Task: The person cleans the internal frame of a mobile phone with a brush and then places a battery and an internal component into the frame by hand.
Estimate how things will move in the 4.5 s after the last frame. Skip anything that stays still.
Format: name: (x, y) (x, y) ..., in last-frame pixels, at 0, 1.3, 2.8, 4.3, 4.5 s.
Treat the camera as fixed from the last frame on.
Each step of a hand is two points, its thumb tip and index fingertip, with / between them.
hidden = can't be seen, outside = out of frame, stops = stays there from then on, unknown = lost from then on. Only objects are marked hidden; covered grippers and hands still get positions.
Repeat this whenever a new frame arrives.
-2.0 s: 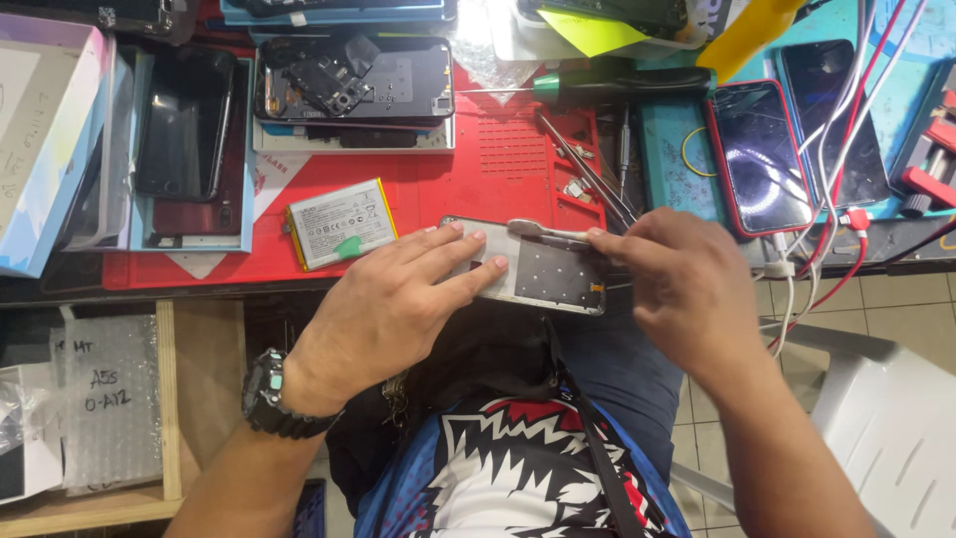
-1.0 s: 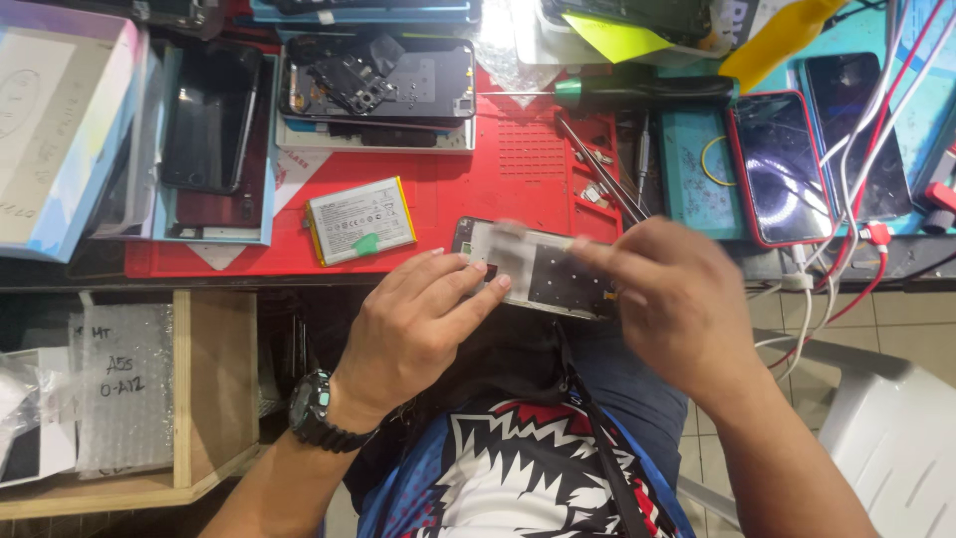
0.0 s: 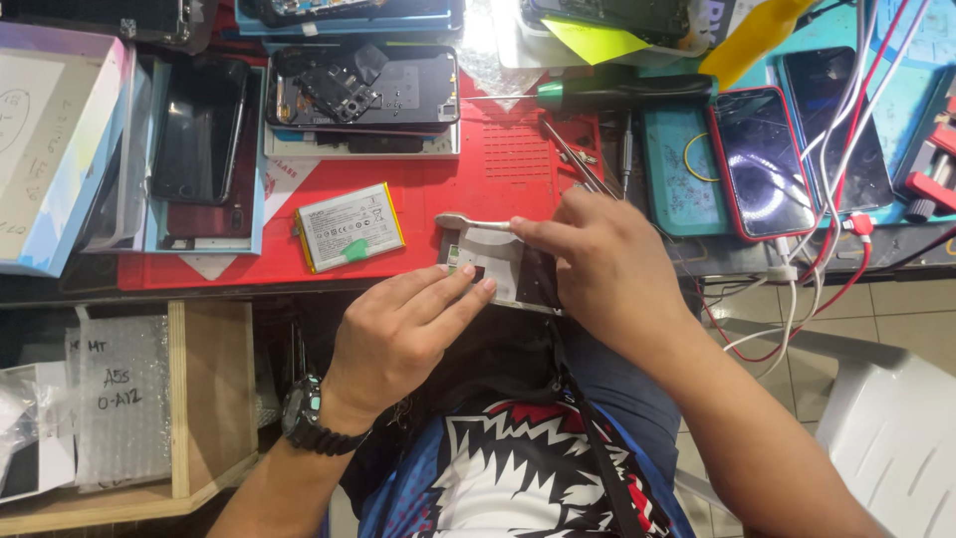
phone internal frame: (515, 269) (532, 311) (480, 318) (479, 321) (466, 320)
white toothbrush: (511, 226) (572, 246) (562, 247) (530, 237) (528, 249)
left hand: (456, 309)/(484, 281) (519, 338)/(534, 314) (457, 312)/(463, 300) (448, 329)/(459, 314) (434, 353)/(437, 316)
right hand: (566, 255)/(523, 229) (625, 280)/(581, 248) (618, 275)/(578, 249) (586, 273)/(536, 243) (582, 284)/(534, 253)

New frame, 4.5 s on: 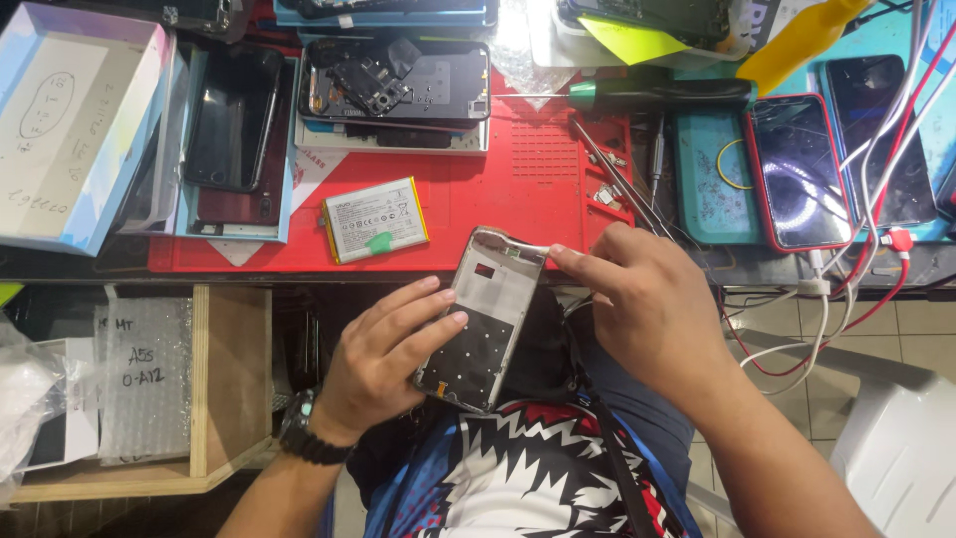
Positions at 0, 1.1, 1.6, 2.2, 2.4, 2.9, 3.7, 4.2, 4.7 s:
phone internal frame: (484, 320) (540, 282) (533, 276) (542, 273) (540, 273) (537, 274) (533, 276) (527, 276) (539, 272)
white toothbrush: (550, 251) (686, 276) (559, 234) (686, 259) (618, 246) (529, 207) (540, 239) (519, 241) (670, 255)
left hand: (450, 351)/(456, 314) (491, 322)/(517, 276) (475, 312)/(506, 268) (482, 308)/(510, 264) stops
right hand: (603, 289)/(556, 256) (731, 308)/(704, 278) (617, 260)/(568, 241) (736, 278)/(702, 258) (678, 268)/(636, 250) (572, 255)/(531, 218) (597, 275)/(558, 247) (564, 277)/(532, 245) (722, 289)/(683, 257)

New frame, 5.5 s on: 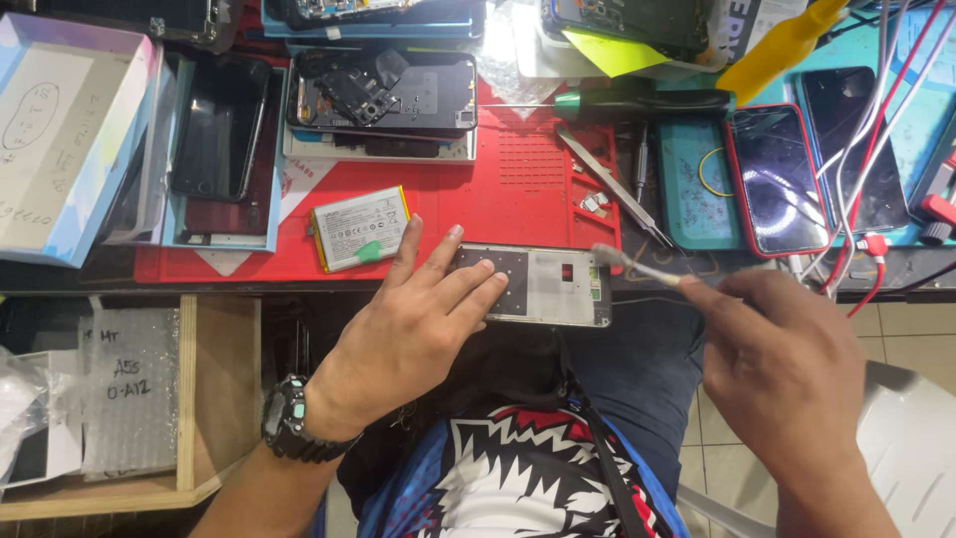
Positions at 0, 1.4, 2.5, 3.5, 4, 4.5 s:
phone internal frame: (529, 284) (502, 258) (502, 258) (500, 261) (503, 263) (490, 250)
white toothbrush: hidden (671, 261) (646, 272) (639, 257) (594, 285) (628, 237)
left hand: (479, 321)/(500, 277) (463, 309)/(470, 208) (465, 308)/(465, 204) (461, 316)/(456, 191) (466, 315)/(459, 181) (456, 294)/(432, 163)
right hand: (724, 323)/(693, 289) (672, 293)/(661, 254) (663, 305)/(646, 266) (642, 275)/(630, 239) (637, 283)/(614, 252) (653, 231)/(642, 198)

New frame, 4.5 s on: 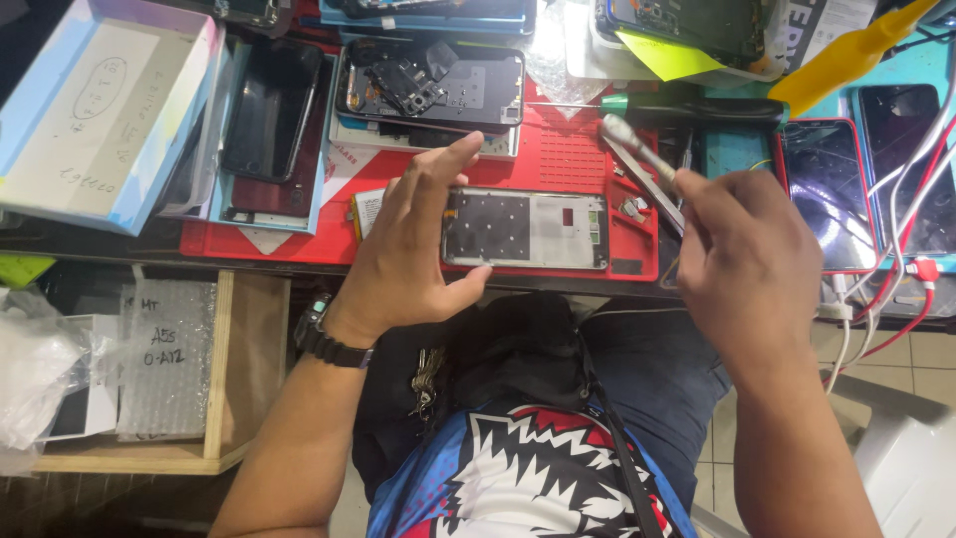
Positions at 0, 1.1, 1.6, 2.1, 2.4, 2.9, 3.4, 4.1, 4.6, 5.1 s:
white toothbrush: hidden (618, 163) (674, 172) stops
bubble wrap sleeve: hidden outside outside outside (466, 345) (566, 375) (622, 376) (550, 305) (482, 375) (80, 332)
replacement phone screen: hidden hidden hidden hidden hidden (564, 375) (597, 375) (578, 401) (520, 453) (647, 393)
left hand: (489, 271)/(476, 140) outside outside outside (338, 370)/(318, 330) (463, 374)/(471, 360) (492, 356)/(501, 346) (531, 389)/(537, 370) (483, 383)/(492, 364) (139, 369)/(78, 387)
right hand: (687, 220)/(677, 185) (686, 232)/(676, 225) (666, 215)/(663, 201) (652, 297)/(677, 248) (571, 419)/(575, 318) (650, 387)/(651, 349) (715, 396)/(719, 365) (585, 439)/(603, 369) (582, 459)/(580, 447) (641, 455)/(650, 363)

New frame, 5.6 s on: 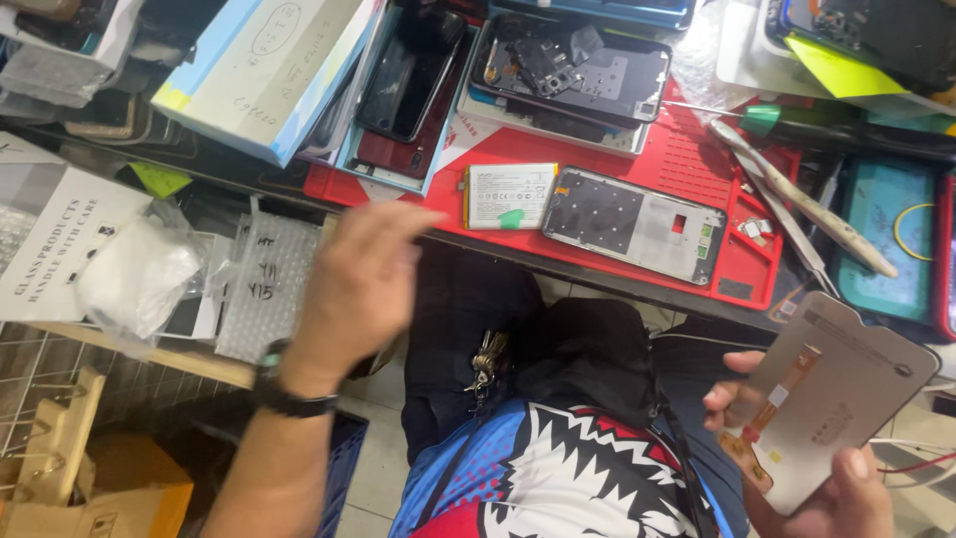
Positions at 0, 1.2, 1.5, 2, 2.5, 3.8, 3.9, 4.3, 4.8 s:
phone internal frame: (635, 226) (627, 292) (633, 323) (629, 341) (629, 355) (675, 391) (677, 390) (660, 372) (653, 366)
replacement phone screen: (825, 400) (796, 382) (743, 386) (698, 381) (694, 381) (688, 384) (690, 381) (663, 362) (657, 356)
left hand: (419, 250)/(424, 219) (581, 322)/(590, 207) (595, 361)/(617, 238) (623, 401)/(649, 279) (628, 424)/(656, 301) (635, 383)/(648, 315) (629, 372)/(643, 314) (585, 332)/(596, 283) (579, 328)/(582, 273)
right hand: (862, 445)/(799, 338) (771, 425)/(870, 320) (727, 438)/(850, 322) (678, 447)/(788, 321) (662, 454)/(734, 338) (667, 413)/(689, 378) (661, 413)/(691, 376) (749, 408)/(750, 387) (720, 413)/(716, 387)

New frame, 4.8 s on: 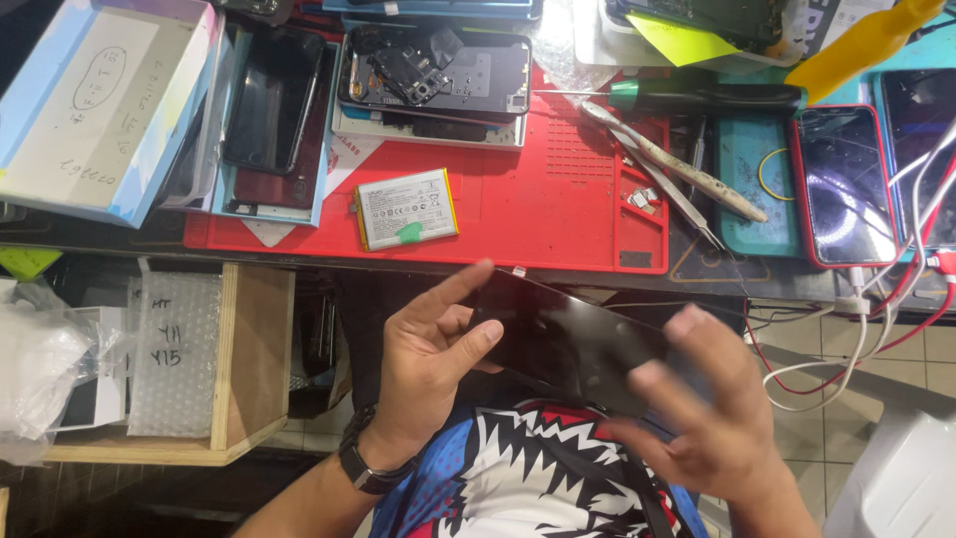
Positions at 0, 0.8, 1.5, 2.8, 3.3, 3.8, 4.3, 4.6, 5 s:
phone internal frame: (577, 351) (586, 354) (586, 351) (589, 338) (605, 333) (623, 338) (607, 331) (602, 331) (593, 336)
left hand: (497, 330)/(492, 271) (548, 329)/(553, 269) (553, 331)/(553, 275) (567, 333)/(563, 322) (582, 381)/(571, 304) (596, 370)/(593, 341) (584, 346)/(582, 334) (587, 343)/(580, 332) (570, 332)/(562, 322)
right hand: (643, 386)/(634, 363) (592, 408)/(599, 364) (577, 388)/(584, 346) (582, 375)/(585, 339) (586, 350)/(586, 335) (599, 349)/(600, 339) (598, 343)/(597, 327) (594, 342)/(594, 328) (577, 359)/(583, 334)

